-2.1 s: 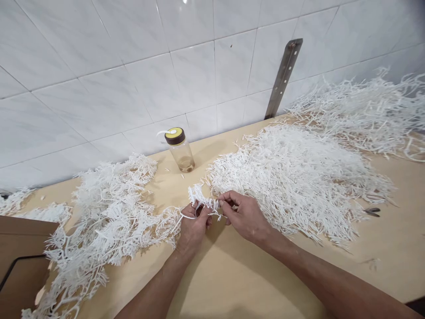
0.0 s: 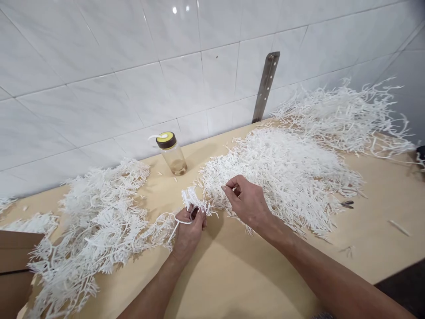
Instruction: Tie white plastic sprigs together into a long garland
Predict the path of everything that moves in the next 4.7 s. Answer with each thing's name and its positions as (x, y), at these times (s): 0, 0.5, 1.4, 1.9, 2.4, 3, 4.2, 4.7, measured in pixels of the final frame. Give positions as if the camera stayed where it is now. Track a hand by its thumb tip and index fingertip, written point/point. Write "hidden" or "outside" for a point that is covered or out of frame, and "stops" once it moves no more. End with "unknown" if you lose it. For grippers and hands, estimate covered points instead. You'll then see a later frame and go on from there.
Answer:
left hand: (205, 207)/(204, 219) (205, 206)/(204, 213) (206, 209)/(206, 215) (205, 207)/(204, 219) (208, 209)/(204, 218) (210, 210)/(211, 212) stops
right hand: (226, 187)/(228, 191) (212, 204)/(207, 205) (214, 208)/(210, 210) (220, 198)/(221, 200) (224, 194)/(223, 194) (212, 207)/(209, 207) (216, 206)/(213, 206) (217, 206)/(214, 208)

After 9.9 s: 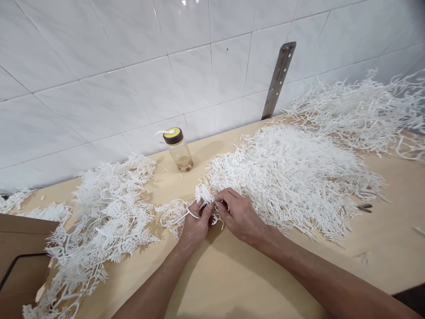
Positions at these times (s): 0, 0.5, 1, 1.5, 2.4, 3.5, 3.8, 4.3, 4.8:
right hand: (219, 201)/(217, 205) (222, 198)/(221, 201) (227, 192)/(221, 192) (221, 202)/(215, 205) (229, 189)/(226, 191) (219, 200)/(221, 201) (220, 198)/(222, 199) (220, 202)/(220, 200) (219, 202)/(214, 203)

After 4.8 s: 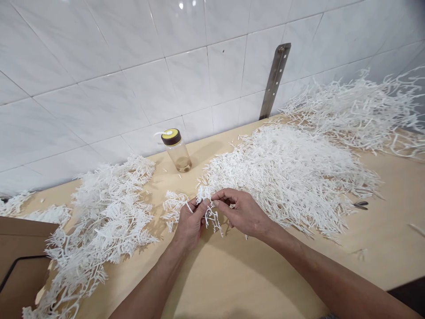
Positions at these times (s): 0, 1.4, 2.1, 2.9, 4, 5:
left hand: (211, 200)/(208, 206) (212, 203)/(207, 211) (209, 198)/(200, 211) (207, 198)/(204, 209) (215, 203)/(208, 211) (212, 203)/(210, 212)
right hand: (217, 202)/(212, 202) (217, 206)/(217, 212) (219, 203)/(212, 201) (214, 204)/(209, 204) (230, 190)/(225, 190) (221, 205)/(211, 205)

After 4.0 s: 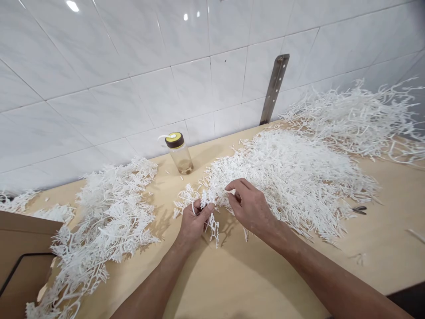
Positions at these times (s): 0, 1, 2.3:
right hand: (231, 192)/(226, 192) (222, 206)/(212, 206) (219, 206)/(220, 211)

